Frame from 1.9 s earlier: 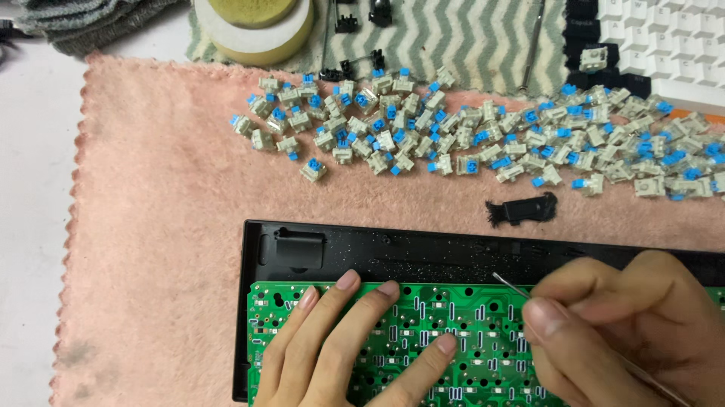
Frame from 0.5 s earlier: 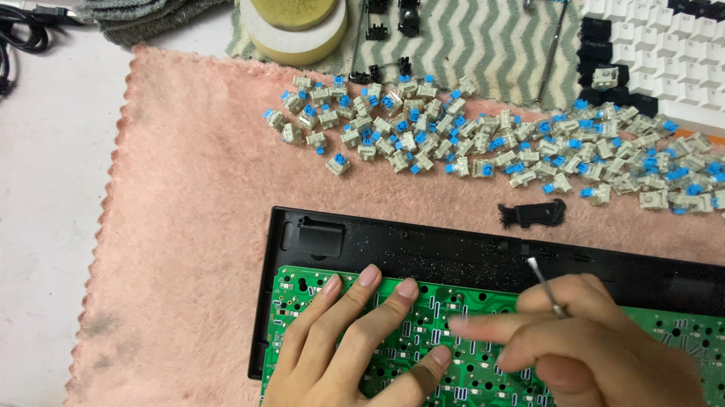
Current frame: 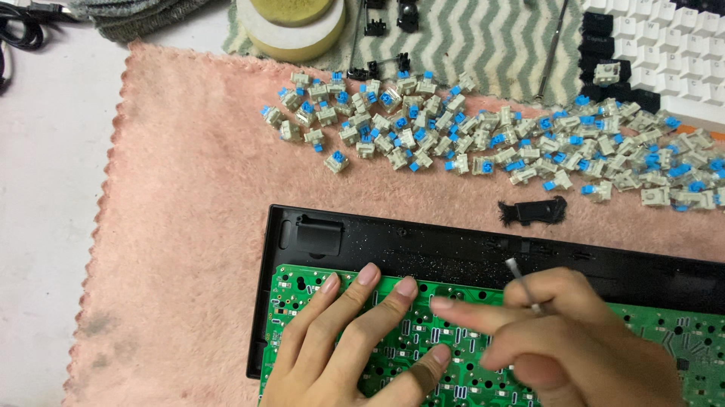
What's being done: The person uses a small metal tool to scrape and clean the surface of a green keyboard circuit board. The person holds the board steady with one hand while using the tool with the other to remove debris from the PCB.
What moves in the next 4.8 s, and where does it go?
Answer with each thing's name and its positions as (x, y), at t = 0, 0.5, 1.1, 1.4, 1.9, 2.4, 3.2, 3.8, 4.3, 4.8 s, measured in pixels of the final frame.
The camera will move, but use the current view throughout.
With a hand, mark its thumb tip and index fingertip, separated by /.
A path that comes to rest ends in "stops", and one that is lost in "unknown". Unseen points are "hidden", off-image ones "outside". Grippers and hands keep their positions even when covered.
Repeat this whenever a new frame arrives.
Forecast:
green keyboard circuit board: (498, 367) (523, 363) (527, 364) (522, 365) (502, 348) (501, 311) (500, 305) (500, 309) (496, 327) (475, 310)
small metal screwdriver: (538, 309) (611, 312) (647, 357) (641, 381) (568, 378) (503, 376) (497, 372) (498, 372) (542, 354) (533, 344)
left hand: (448, 336)/(437, 337) (456, 348)/(457, 341) (453, 333)/(458, 325) (454, 333)/(452, 319) (452, 331)/(468, 331) (453, 323)/(411, 293) (461, 333)/(464, 315) (463, 339)/(466, 317) (460, 325)/(474, 317) (441, 300)/(399, 273)
right hand: (514, 346)/(474, 370) (579, 306)/(635, 285) (570, 348)/(618, 340) (549, 360)/(633, 368) (503, 337)/(577, 383) (482, 338)/(536, 387) (499, 334)/(540, 401) (491, 329)/(541, 400) (495, 333)/(542, 346) (479, 307)/(547, 354)

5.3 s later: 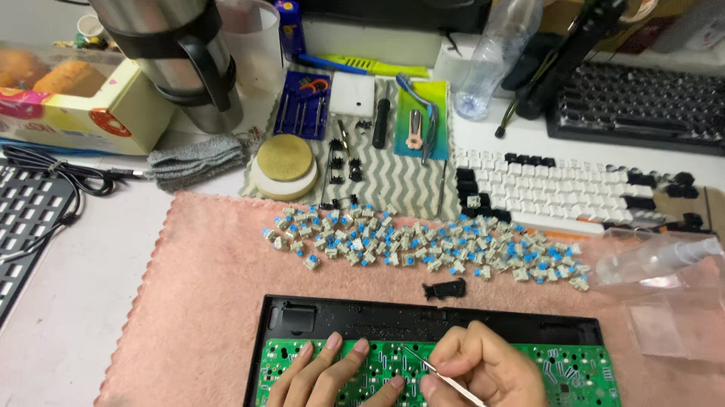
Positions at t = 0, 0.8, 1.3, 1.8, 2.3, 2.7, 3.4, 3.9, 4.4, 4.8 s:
green keyboard circuit board: (419, 379) (428, 359) (424, 360) (424, 363) (423, 366) stops
small metal screwdriver: (444, 379) (433, 406) outside outside outside stops
left hand: (398, 374)/(367, 349) (397, 376)/(405, 366) (388, 377)/(404, 363) (393, 380)/(405, 364) (393, 380)/(407, 365) (396, 379)/(404, 372) stops
right hand: (419, 378)/(457, 383) (420, 379)/outside (424, 385)/outside (426, 388)/outside stops

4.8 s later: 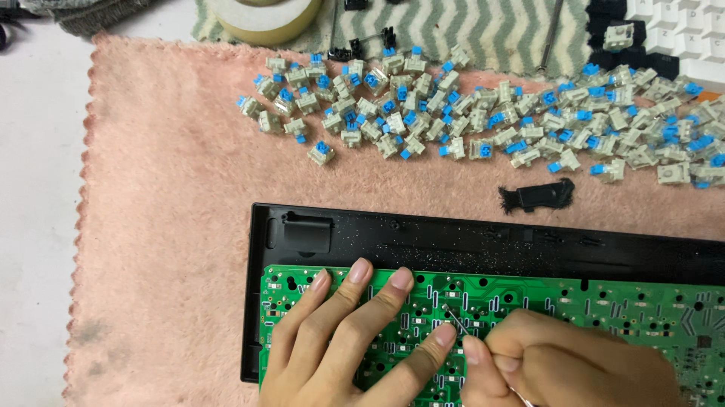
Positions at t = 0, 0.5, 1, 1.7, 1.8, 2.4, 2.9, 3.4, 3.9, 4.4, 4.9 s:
right hand: (481, 325)/(541, 404) (484, 319)/(533, 406) (490, 322)/outside (480, 326)/outside (497, 325)/outside (482, 326)/outside (478, 324)/outside (476, 331)/(545, 406) (491, 325)/(548, 399) (492, 331)/(556, 401) (481, 355)/(558, 403)

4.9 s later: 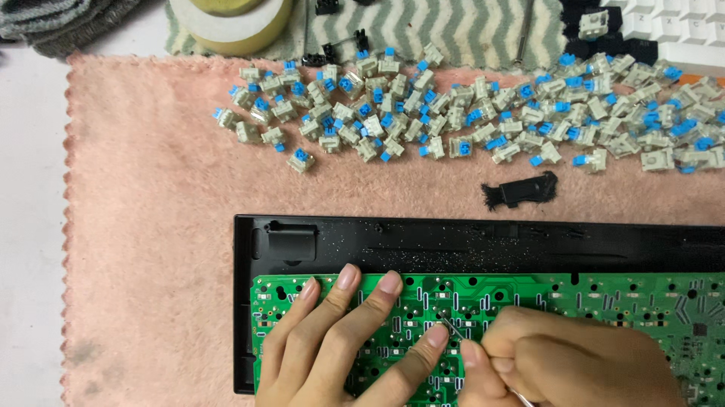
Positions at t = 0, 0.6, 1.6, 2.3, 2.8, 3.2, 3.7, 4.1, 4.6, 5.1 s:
green keyboard circuit board: (478, 321) (471, 319) (475, 320) (471, 319) (477, 321) (492, 384) (540, 385) (533, 304) (549, 261) (540, 249)
small metal screwdriver: (498, 375) (496, 370) (503, 374) (502, 369) (501, 375) (565, 370) outside (591, 381) (505, 390) (522, 353)
left hand: (432, 330)/(445, 322) (429, 331)/(443, 323) (426, 330)/(440, 325) (426, 337)/(442, 321) (429, 337)/(446, 323) (441, 343)/(410, 317) (435, 371)/(384, 321) (431, 355)/(417, 387) (445, 340)/(451, 341) (451, 355)/(445, 340)
right hand: (471, 354)/(546, 400) (465, 335)/(538, 400) (477, 334)/(533, 395) (467, 357)/(516, 399) (464, 331)/(540, 394) (492, 321)/(604, 379) (571, 364)/outside (512, 349)/(567, 371) (473, 340)/(500, 406) (472, 357)/(528, 389)

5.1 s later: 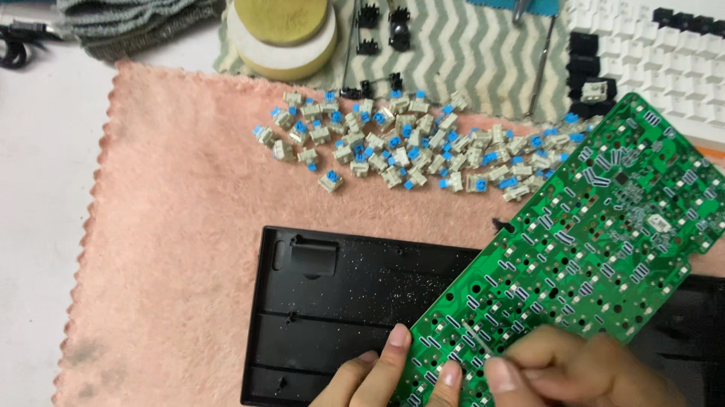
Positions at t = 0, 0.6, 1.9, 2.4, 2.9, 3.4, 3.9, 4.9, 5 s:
green keyboard circuit board: (544, 283) (554, 290) (555, 287) (557, 288) (554, 290) (552, 285) (553, 286) (558, 292) (556, 293)
small metal screwdriver: (515, 382) (501, 406) stops
left hand: (456, 378)/(453, 362) (456, 372)/(467, 367) (465, 378)/(467, 366) (467, 376)/(469, 366) (460, 367)/(465, 368) (459, 375)/(461, 366) (464, 381)/(461, 369) (457, 372)/(472, 370) (459, 370)/(467, 368)
right hand: (468, 384)/outside (484, 358)/outside (479, 368)/outside (474, 350)/outside (483, 354)/outside (480, 356)/outside (492, 365)/outside (496, 355)/outside (485, 357)/outside

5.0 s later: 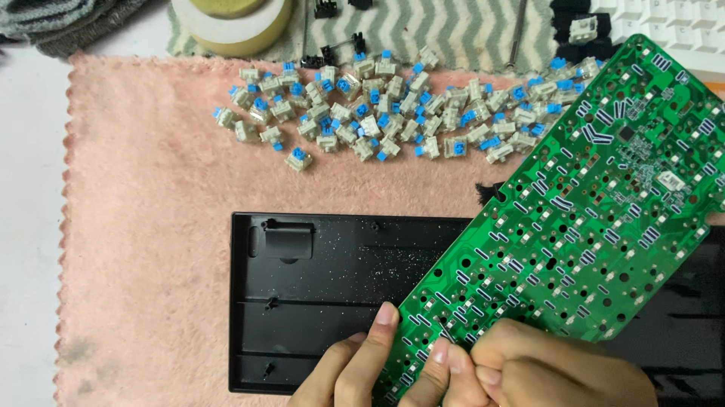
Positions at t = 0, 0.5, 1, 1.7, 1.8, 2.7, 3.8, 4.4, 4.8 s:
green keyboard circuit board: (539, 254) (543, 254) (544, 253) (540, 283) (533, 282) outside outside outside outside
small metal screwdriver: (483, 380) (486, 386) (484, 385) (601, 321) (660, 310) (545, 201) outside outside (554, 347)
small black cloth scrap: (487, 192) (487, 192) (487, 192) (487, 192) (487, 192) (503, 194) hidden hidden hidden
left hand: (443, 342)/(449, 339) (446, 346)/(452, 340) (454, 353)/(449, 343) (440, 350)/(447, 348) (447, 355)/(451, 348) outside outside outside outside
right hand: (465, 326)/outside (477, 330)/outside (479, 327)/outside (565, 314)/(586, 349) (585, 265)/(644, 291) (555, 214)/(564, 221) outside outside (480, 317)/(546, 369)

